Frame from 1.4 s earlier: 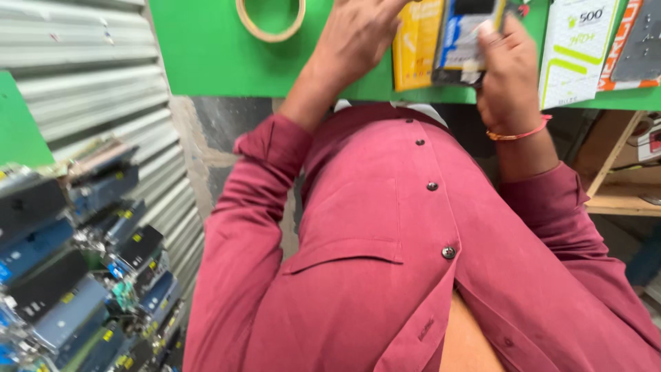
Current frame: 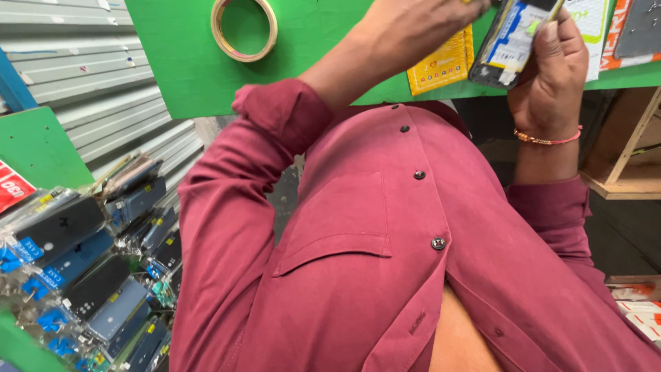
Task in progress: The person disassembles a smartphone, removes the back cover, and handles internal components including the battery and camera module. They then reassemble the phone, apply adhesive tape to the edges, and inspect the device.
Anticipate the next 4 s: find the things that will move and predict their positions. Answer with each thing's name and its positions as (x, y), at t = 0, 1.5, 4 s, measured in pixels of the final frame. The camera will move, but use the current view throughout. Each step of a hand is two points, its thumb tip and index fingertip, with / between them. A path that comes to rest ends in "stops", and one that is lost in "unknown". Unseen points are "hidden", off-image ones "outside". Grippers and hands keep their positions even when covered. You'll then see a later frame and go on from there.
opened smartphone with exposed battery: (513, 39) (375, 31) outside
right hand: (553, 25)/(539, 8) (389, 7)/(393, 14) outside

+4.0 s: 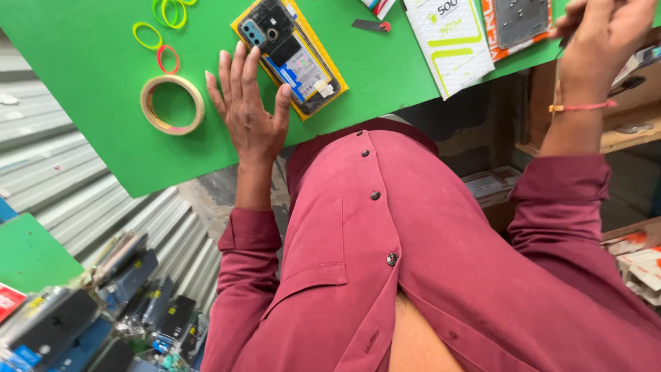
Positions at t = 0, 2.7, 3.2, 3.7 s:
dark grey flat plate: (519, 21) (442, 25) (420, 59) (420, 59)
left hand: (289, 83)/(252, 49) (360, 44)/(373, 34) (336, 63)/(344, 55) (386, 82)/(397, 62)
right hand: outside (434, 44)/(464, 21) (452, 31)/(450, 46) (500, 29)/(502, 42)

